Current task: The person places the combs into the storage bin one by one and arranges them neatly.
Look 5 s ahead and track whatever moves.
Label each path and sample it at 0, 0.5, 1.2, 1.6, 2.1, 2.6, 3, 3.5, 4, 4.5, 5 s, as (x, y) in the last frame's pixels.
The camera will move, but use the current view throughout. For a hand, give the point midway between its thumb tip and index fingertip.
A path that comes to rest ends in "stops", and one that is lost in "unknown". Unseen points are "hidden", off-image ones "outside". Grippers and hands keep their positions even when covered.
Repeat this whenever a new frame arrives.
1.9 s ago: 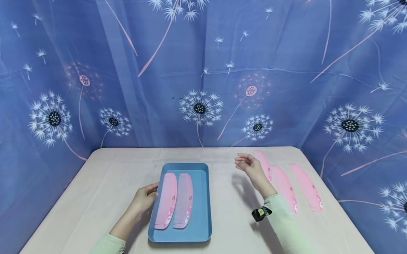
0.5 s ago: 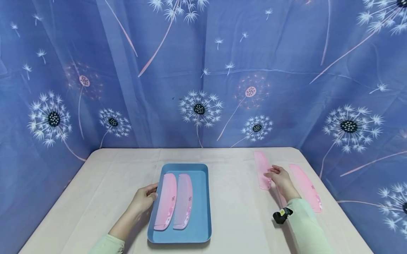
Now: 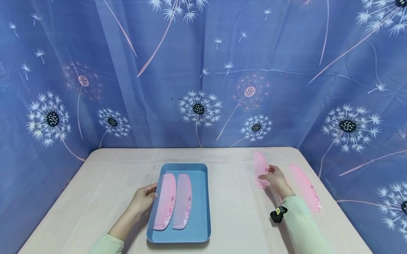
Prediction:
pink plastic comb: (261, 169) (260, 169) (260, 169) (260, 169) (256, 169) (249, 168) (242, 168) (234, 170) (223, 174) (213, 178) (204, 180)
right hand: (267, 172) (266, 173) (266, 173) (266, 172) (263, 171) (257, 170) (250, 170) (241, 172) (232, 174) (222, 177) (212, 179)

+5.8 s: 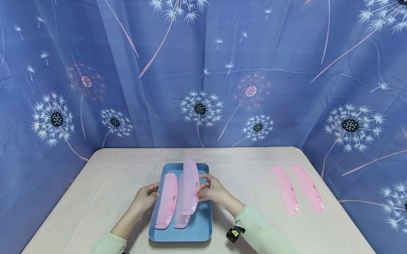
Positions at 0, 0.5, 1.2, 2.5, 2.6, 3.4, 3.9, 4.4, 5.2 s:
pink plastic comb: (190, 187) (186, 192) (185, 196) stops
right hand: (199, 186) (195, 190) (192, 195) (193, 197) (194, 195) (213, 172) (230, 164) (247, 165) (269, 167)

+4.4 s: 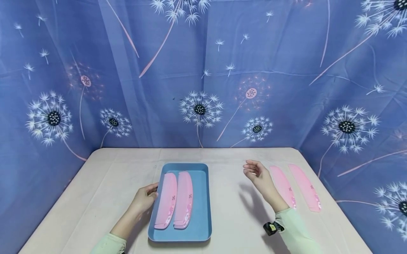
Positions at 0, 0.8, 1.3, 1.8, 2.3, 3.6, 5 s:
right hand: (247, 166) (269, 168) (277, 171) (284, 175) (289, 179) (289, 186) (288, 183)

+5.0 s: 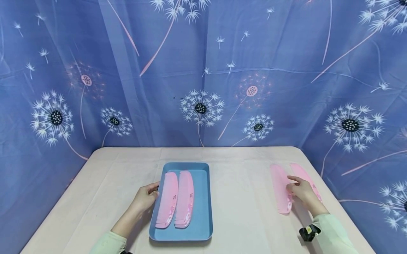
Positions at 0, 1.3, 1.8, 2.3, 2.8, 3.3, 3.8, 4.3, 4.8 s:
pink plastic comb: (281, 188) (258, 181) (248, 179) (240, 178) (232, 177) (221, 179) (207, 182) (196, 188) (187, 193)
right hand: (290, 183) (268, 175) (258, 173) (250, 171) (241, 170) (229, 171) (215, 174) (204, 178) (197, 184)

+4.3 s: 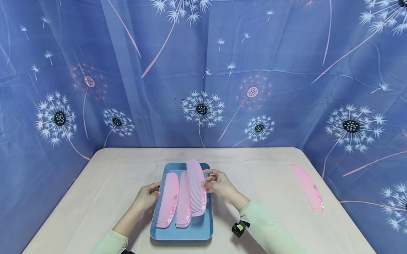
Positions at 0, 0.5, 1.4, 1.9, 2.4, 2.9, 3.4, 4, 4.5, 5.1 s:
pink plastic comb: (196, 188) (188, 193) (183, 198) (179, 199) (176, 198) (174, 198) (172, 198) (169, 198) stops
right hand: (205, 178) (197, 185) (191, 190) (189, 192) (187, 191) (185, 191) (185, 192) (181, 194) (183, 190) (210, 168)

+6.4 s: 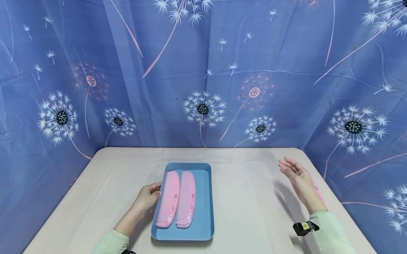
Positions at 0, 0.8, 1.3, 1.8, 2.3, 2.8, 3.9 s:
pink plastic comb: (319, 193) (319, 193) (319, 193) (319, 193) (319, 193) hidden (308, 188)
right hand: (286, 163) (310, 172) (316, 176) (317, 181) (316, 183) unknown

